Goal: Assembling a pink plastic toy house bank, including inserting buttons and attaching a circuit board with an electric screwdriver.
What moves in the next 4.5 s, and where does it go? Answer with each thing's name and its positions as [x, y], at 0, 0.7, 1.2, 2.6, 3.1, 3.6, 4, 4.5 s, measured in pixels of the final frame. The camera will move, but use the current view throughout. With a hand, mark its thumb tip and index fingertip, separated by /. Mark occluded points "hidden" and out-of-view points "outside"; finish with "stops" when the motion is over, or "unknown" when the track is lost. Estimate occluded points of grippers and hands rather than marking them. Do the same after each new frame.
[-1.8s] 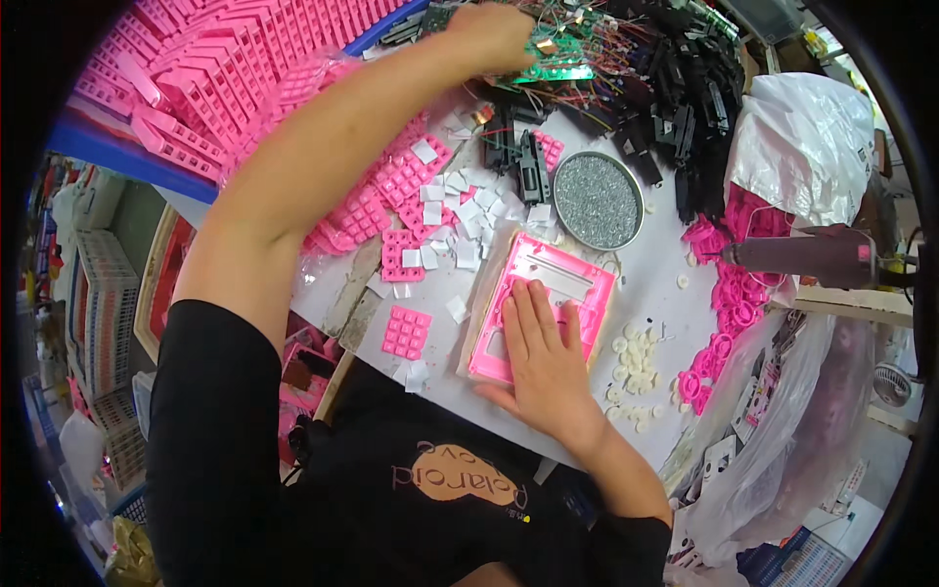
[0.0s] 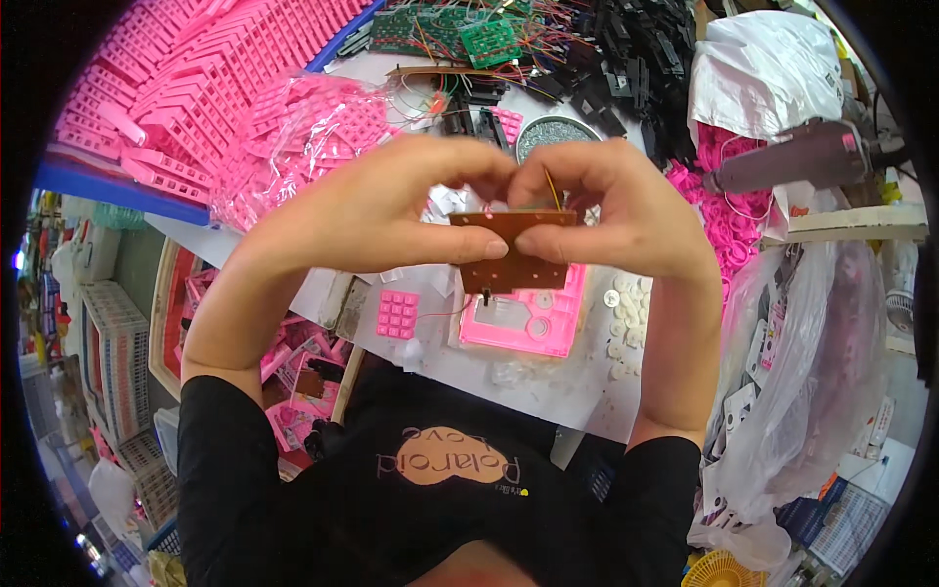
brown and green circuit board with wires: [512, 249] [446, 205] [456, 231] [440, 239] [459, 244] [518, 364] [522, 286] [510, 267]
left hand: [477, 239]/[510, 185] [436, 203]/[477, 201] [424, 222]/[468, 221] [417, 237]/[449, 228] [438, 258]/[462, 247] [494, 385]/[512, 366] [469, 392]/[491, 351] [484, 346]/[496, 294]
right hand: [528, 235]/[527, 215] [492, 268]/[490, 248] [500, 227]/[474, 219] [535, 275]/[550, 246] [528, 312]/[520, 324] [537, 380]/[515, 342] [533, 284]/[527, 255] [527, 259]/[546, 194]

